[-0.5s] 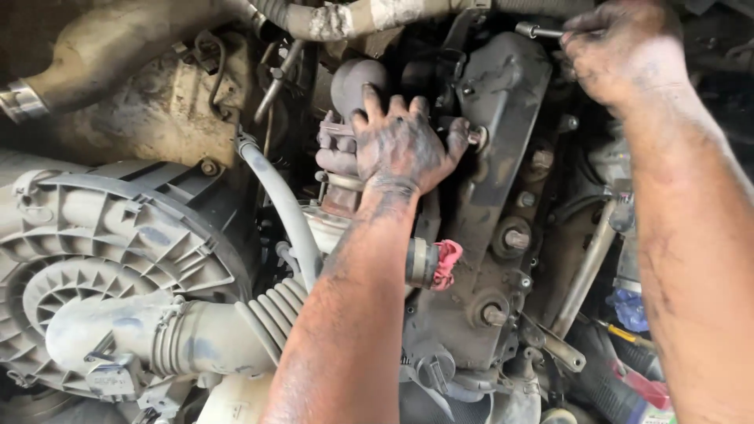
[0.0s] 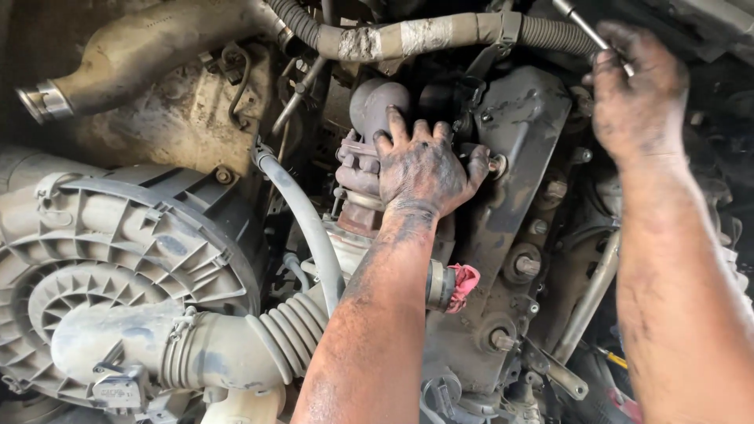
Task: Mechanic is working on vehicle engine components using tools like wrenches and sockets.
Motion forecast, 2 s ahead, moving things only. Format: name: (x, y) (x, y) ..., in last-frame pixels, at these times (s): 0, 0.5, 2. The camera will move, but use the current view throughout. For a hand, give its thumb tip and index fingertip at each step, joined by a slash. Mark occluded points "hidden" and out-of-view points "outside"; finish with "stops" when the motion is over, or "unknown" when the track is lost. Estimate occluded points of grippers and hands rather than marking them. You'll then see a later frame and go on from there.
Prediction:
metal socket wrench with extension: (593, 35) (602, 68) (568, 44)
right hand: (608, 50)/(603, 34) (632, 62)/(624, 67) (588, 34)/(600, 18)

